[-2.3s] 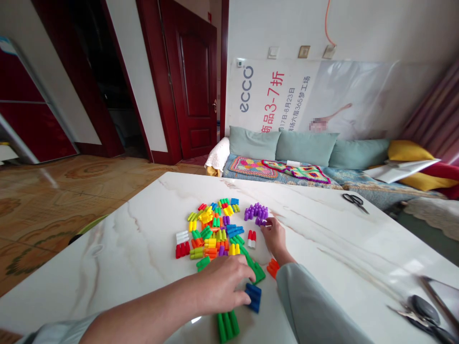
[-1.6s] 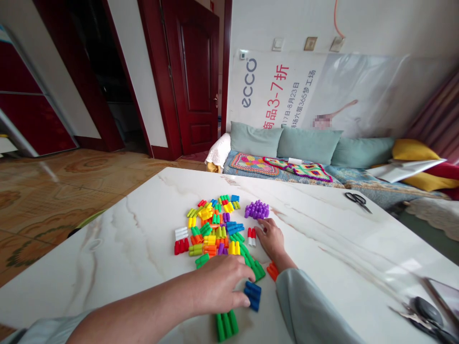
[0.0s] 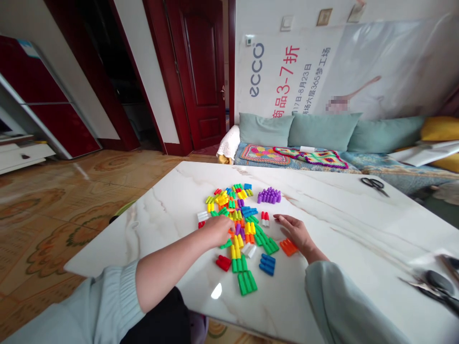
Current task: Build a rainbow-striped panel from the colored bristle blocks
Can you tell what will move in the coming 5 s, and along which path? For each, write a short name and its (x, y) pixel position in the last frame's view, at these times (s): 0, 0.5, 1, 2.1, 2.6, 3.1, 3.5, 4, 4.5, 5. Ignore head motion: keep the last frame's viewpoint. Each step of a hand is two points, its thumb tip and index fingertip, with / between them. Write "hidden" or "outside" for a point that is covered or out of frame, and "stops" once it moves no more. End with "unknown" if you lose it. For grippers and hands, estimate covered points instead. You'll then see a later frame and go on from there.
purple bristle block: (240, 204) (240, 204) (240, 204) (240, 204) (244, 204) (259, 219) (274, 232) (229, 213) (227, 227) (226, 227)
left hand: (229, 235)/(234, 234) (220, 254)/(230, 233) (219, 224)/(221, 221) (237, 217)/(245, 209) (240, 213)/(248, 204) (285, 238)/(282, 234) (273, 235)/(276, 234) (228, 216)/(231, 213) (226, 231)/(228, 228) (226, 230)/(228, 227)
right hand: (279, 217)/(275, 217) (295, 230)/(286, 227) (289, 232)/(281, 232) (283, 232)/(277, 239) (282, 233)/(277, 240) (281, 237)/(276, 227) (287, 233)/(284, 233) (291, 230)/(286, 227) (288, 230)/(285, 231) (287, 231)/(285, 234)

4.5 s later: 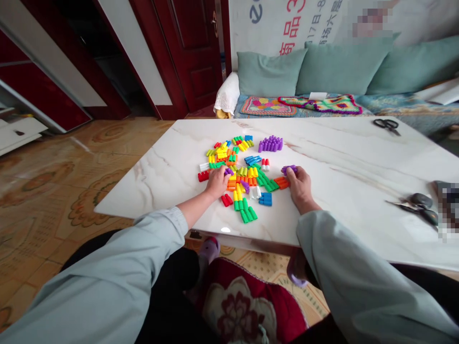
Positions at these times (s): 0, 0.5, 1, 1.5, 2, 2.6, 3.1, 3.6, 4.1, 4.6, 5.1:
purple bristle block: (289, 169) (288, 170) (287, 171) (284, 171) (283, 173) (284, 172) (282, 172) (284, 171) (289, 151) (283, 146) (279, 147)
right hand: (288, 168)/(285, 171) (286, 169)/(285, 173) (284, 170)/(284, 176) (282, 171)/(283, 176) (280, 173)/(281, 177) (280, 173)/(280, 176) (280, 173)/(280, 176) (280, 173)/(280, 174) (285, 150)/(289, 150) (282, 147)/(285, 146) (280, 151)/(280, 153)

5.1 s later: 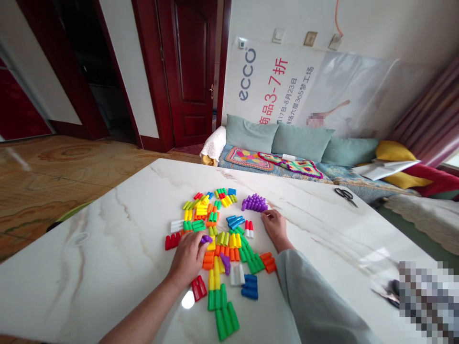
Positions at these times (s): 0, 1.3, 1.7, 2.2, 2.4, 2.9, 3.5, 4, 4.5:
purple bristle block: (207, 240) (256, 215) (253, 212) (251, 208) (251, 207) (250, 208) (251, 213) (253, 217) (249, 220)
red and white block pair: (249, 228) (249, 228) (249, 228) (249, 228) (249, 228) (249, 228) (249, 228) (249, 228) (255, 241)
left hand: (205, 240)/(209, 239) (218, 225)/(220, 224) stops
right hand: (263, 213)/(263, 214) (258, 217)/(256, 214) (256, 216)/(255, 220) (252, 216)/(248, 213) (253, 215)/(249, 213) (256, 217)/(249, 212) (257, 218)/(244, 210) (252, 218)/(251, 213) (250, 210)/(249, 211)

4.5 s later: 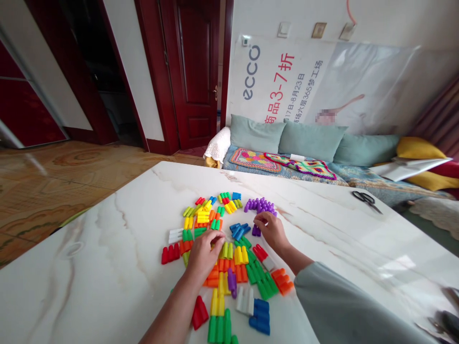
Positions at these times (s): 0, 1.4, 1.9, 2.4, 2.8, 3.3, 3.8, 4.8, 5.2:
purple bristle block: (257, 230) (251, 217) (251, 219) (252, 213) (253, 210) hidden hidden hidden hidden
purple bristle block: (232, 283) (232, 283) (232, 283) (232, 283) (232, 283) (232, 283) (225, 276) (189, 261) (189, 261)
blue three-prong block: (260, 316) (260, 316) (260, 316) (260, 316) (260, 316) (260, 316) (249, 306) (221, 293) (221, 293)
red and white block pair: (264, 257) (264, 258) (264, 258) (264, 258) (264, 258) (264, 258) (260, 252) (236, 246) (236, 246)
pile of multicolored bristle blocks: (220, 244) (220, 244) (220, 244) (220, 244) (220, 244) (220, 244) (212, 243) (204, 236) (210, 230)
left hand: (222, 238)/(226, 238) (222, 237)/(226, 239) (222, 238)/(226, 239) (222, 237)/(226, 238) (222, 238)/(226, 238) (222, 238)/(226, 239) (236, 295)/(235, 254) (225, 226)/(228, 210) (242, 207)/(245, 195)
right hand: (257, 219)/(256, 220) (251, 220)/(249, 213) (256, 221)/(250, 217) (257, 228)/(242, 220) (256, 222)/(247, 216) (261, 227)/(255, 219) (255, 335)/(261, 263) (274, 300)/(264, 261) (273, 295)/(263, 259)

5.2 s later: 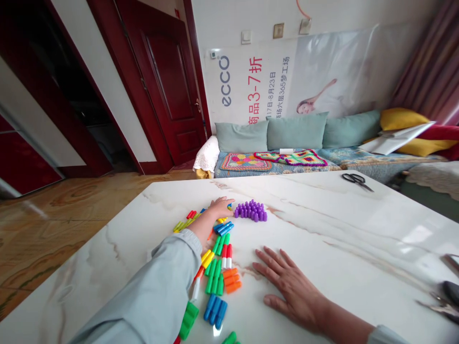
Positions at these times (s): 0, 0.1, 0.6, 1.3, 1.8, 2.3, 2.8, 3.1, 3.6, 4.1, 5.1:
purple bristle block: (181, 283) (181, 283) (181, 283) (180, 283) (188, 285) (189, 284) (186, 266) (210, 255) (235, 215) (239, 213) (244, 225)
pile of multicolored bristle blocks: (204, 244) (204, 244) (194, 257) (192, 251) stops
left hand: (232, 214)/(234, 201) (232, 215)/(234, 205) (218, 227)/(222, 223) (182, 302)/(188, 276) (180, 293)/(190, 285) (184, 290)/(194, 282) (191, 259)/(193, 259) (212, 264)/(211, 257) (232, 219)/(235, 217) (238, 214)/(239, 211) (244, 227)/(247, 225)

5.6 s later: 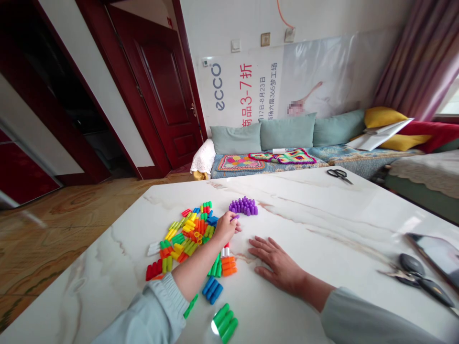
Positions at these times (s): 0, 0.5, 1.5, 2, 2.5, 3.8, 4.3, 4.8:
green three-prong block: (226, 322) (226, 322) (226, 322) (226, 322) (226, 322) (223, 309) (228, 308) (234, 312)
left hand: (236, 220)/(239, 217) (238, 217)/(238, 214) (240, 225)/(242, 218) (225, 248)/(230, 237) (167, 333)/(157, 291) (172, 283)/(168, 262) stops

